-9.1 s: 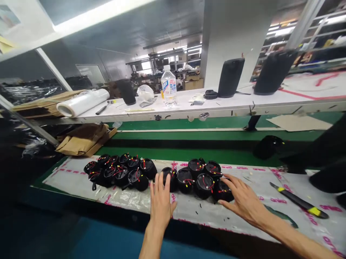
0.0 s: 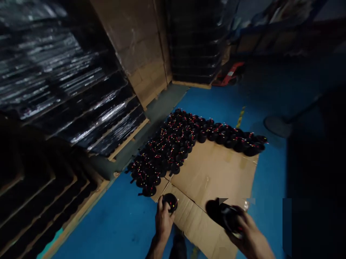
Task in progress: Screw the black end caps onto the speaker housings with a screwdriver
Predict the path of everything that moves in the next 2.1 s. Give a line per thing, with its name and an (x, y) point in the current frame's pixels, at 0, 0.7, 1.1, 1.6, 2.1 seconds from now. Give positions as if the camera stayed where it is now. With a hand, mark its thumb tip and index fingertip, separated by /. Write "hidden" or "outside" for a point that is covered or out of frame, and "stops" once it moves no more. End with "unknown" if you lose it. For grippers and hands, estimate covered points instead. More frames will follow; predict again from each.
black cylindrical speaker housing: (229, 219) (168, 173) (172, 167) stops
black cylindrical speaker housing: (169, 204) (165, 210) (166, 198) (164, 187) (166, 187)
left hand: (170, 212)/(171, 211) (165, 216)/(166, 209) (165, 205)/(166, 197) (164, 193)/(166, 190) (164, 189)/(164, 190)
right hand: (219, 221)/(214, 206) (168, 181)/(168, 178) (171, 183)/(171, 177) (190, 209)/(190, 205) (170, 180)/(171, 182)

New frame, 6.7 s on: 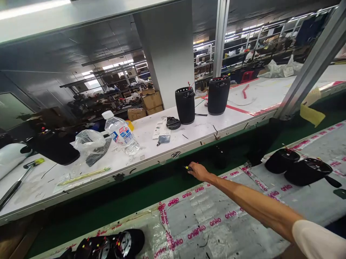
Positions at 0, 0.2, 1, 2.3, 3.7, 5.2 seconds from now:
black cylindrical speaker housing: (181, 175) (188, 199) outside hidden outside outside
black and yellow utility knife: (189, 169) (198, 184) (232, 231) (237, 218) (239, 232) (235, 222)
right hand: (190, 172)/(190, 172) (195, 190)/(198, 188) (233, 235)/(226, 231) (231, 220)/(228, 221) (241, 228)/(242, 228) (232, 232)/(234, 225)

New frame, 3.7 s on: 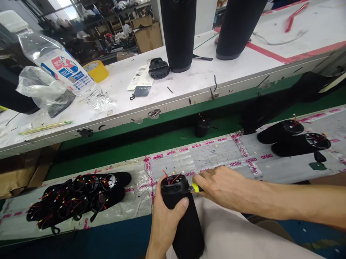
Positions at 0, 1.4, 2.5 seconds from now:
right hand: (201, 185)/(203, 186) (191, 189)/(196, 183) (193, 197)/(199, 189)

